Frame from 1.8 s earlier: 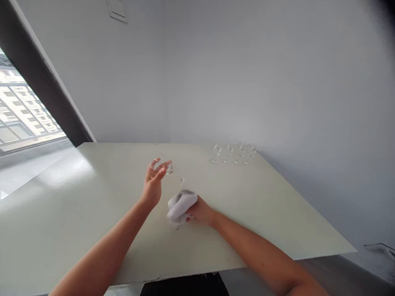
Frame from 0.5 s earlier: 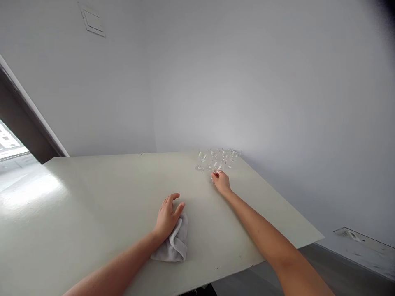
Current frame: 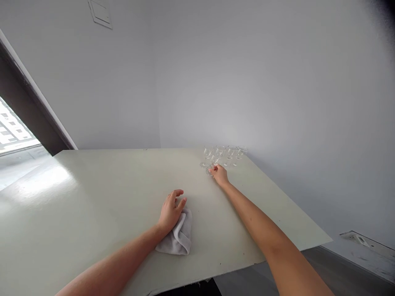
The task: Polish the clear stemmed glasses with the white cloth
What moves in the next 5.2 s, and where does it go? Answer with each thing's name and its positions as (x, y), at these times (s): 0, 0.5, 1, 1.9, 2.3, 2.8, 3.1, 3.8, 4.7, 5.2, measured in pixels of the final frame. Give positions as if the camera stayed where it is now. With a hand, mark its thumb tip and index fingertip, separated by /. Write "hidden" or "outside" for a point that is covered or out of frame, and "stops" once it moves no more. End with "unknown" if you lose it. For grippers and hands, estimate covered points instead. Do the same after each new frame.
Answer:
white cloth: (178, 235) (172, 238) (191, 222) (213, 219) (278, 200) (205, 212) (177, 169) (158, 189) outside (126, 216)
left hand: (184, 198)/(184, 194) (173, 192)/(173, 189) (186, 207)/(187, 188) (169, 187)/(166, 180) (166, 186)/(161, 177) (176, 196)/(173, 182) (171, 194)/(168, 181) (172, 184)/(168, 175) outside (142, 221)/(141, 201)
right hand: (211, 169)/(213, 168) (176, 231)/(176, 219) (212, 200)/(208, 201) (205, 221)/(201, 202) (271, 193)/(275, 188) (199, 211)/(196, 195) (172, 169)/(176, 162) (185, 191)/(182, 189) (187, 199)/(185, 195) (189, 194)/(187, 192)

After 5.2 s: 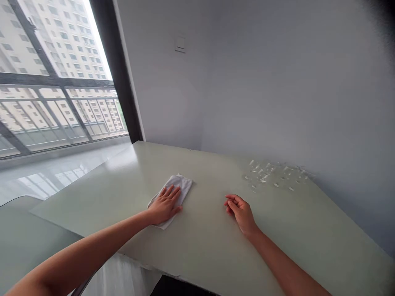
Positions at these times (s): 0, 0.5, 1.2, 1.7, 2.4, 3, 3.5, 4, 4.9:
white cloth: (172, 198) (231, 235) stops
clear stemmed glass: (259, 178) (259, 178) (247, 172) (171, 156) (167, 153) stops
clear stemmed glass: (251, 169) (251, 169) (251, 169) (251, 169) (251, 169) (247, 169) (166, 169) (162, 159) (162, 159)
clear stemmed glass: (267, 172) (267, 172) (267, 172) (267, 172) (267, 172) (267, 172) (267, 172) (267, 172) (213, 176)
left hand: (182, 207)/(183, 191) (251, 208)/(250, 202) (244, 179)/(245, 178) (174, 160)/(174, 160) (215, 173)/(215, 169) (251, 172)/(249, 170) (172, 171)/(170, 169) (167, 164)/(164, 161) (207, 186)/(207, 179)
right hand: (228, 200)/(226, 198) (274, 193)/(276, 191) (272, 192)/(273, 191) (269, 194)/(270, 192) (268, 192)/(268, 190) (266, 192)/(265, 190) (262, 194)/(261, 192) (263, 193)/(263, 192) (210, 184)/(210, 172)

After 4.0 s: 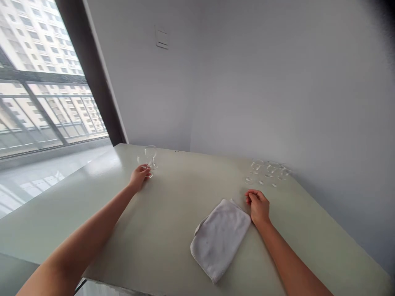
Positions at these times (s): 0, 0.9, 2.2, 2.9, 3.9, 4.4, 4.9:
clear stemmed glass: (253, 170) (199, 180) (138, 174) stops
clear stemmed glass: (267, 173) (267, 173) (271, 177) (180, 190) (128, 187) stops
clear stemmed glass: (281, 175) (281, 175) (281, 175) (281, 175) (283, 180) (267, 174) (164, 214)
left hand: (151, 169)/(148, 166) (193, 192)/(193, 183) (138, 182)/(136, 176) (185, 202)/(187, 192) (135, 194)/(134, 188) (98, 194)/(89, 190) unknown
right hand: (249, 194)/(249, 193) (197, 189)/(196, 176) (262, 182)/(268, 176) (184, 200)/(183, 179) (277, 188)/(286, 183) (258, 179)/(259, 173) (167, 230)/(172, 194)

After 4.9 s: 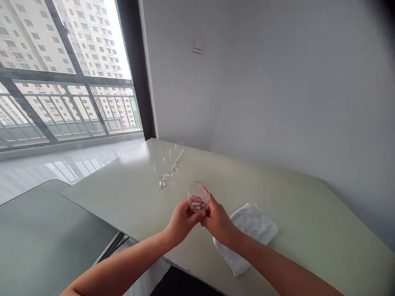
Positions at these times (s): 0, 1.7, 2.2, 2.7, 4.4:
white cloth: (248, 234) (195, 189) (244, 168) (340, 213) (259, 208)
clear stemmed glass: (198, 200) (153, 185) stops
right hand: (198, 214)/(202, 186) (187, 193)/(188, 184) (233, 167)/(238, 162) (319, 200)/(334, 203) (250, 200)/(248, 192)

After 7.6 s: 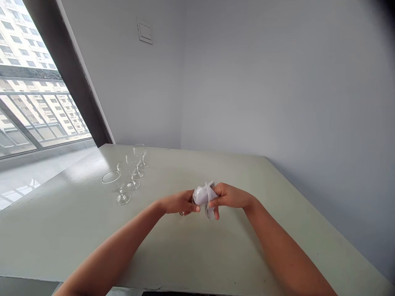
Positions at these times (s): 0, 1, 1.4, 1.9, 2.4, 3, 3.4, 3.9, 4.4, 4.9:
white cloth: (206, 197) (203, 188) (208, 191) (204, 188) (200, 189) (208, 196) (206, 176) (203, 174) (193, 192) (197, 186)
clear stemmed glass: (194, 201) (196, 181) (195, 199) (195, 190) (192, 181) (194, 199) (192, 187) (197, 180) (194, 181) (189, 181)
left hand: (199, 208)/(197, 205) (195, 188)/(195, 177) (196, 190)/(199, 197) (196, 194)/(195, 194) (193, 186)/(192, 176) (195, 194)/(190, 205) (195, 189)/(192, 193) (196, 187)/(193, 174) (192, 182)/(191, 175) (191, 181)/(181, 173)
right hand: (209, 205)/(208, 210) (204, 177)/(202, 183) (213, 193)/(211, 196) (205, 196)/(204, 196) (201, 182)/(198, 182) (217, 203)/(219, 207) (207, 194)/(202, 185) (214, 167)/(208, 173) (192, 190)/(187, 190) (192, 194)/(191, 190)

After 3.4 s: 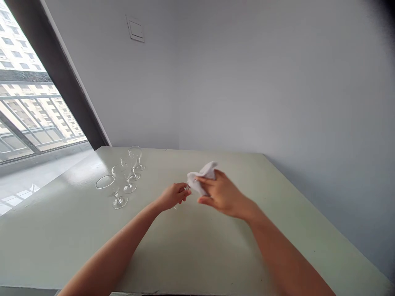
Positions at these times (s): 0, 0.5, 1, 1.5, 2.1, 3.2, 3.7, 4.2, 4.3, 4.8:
white cloth: (201, 178) (199, 175) (189, 193) (194, 187) (188, 189) (178, 215) (178, 215) (178, 215) (178, 215) (173, 216)
clear stemmed glass: (187, 190) (190, 183) (187, 184) (182, 185) (167, 178) (221, 161) (251, 160) stops
left hand: (190, 192)/(188, 195) (192, 189)/(189, 176) (187, 184)/(186, 177) (186, 183)/(177, 175) (176, 176)/(172, 174) (192, 191)/(184, 169) (178, 192)/(175, 179) (165, 184)/(163, 177) (162, 181)/(158, 174) (105, 205)/(86, 208)
right hand: (201, 197)/(197, 188) (209, 169)/(204, 174) (187, 193)/(183, 193) (188, 196)/(187, 192) (191, 200)/(184, 202) (215, 170)/(213, 172) (247, 164)/(249, 163) unknown

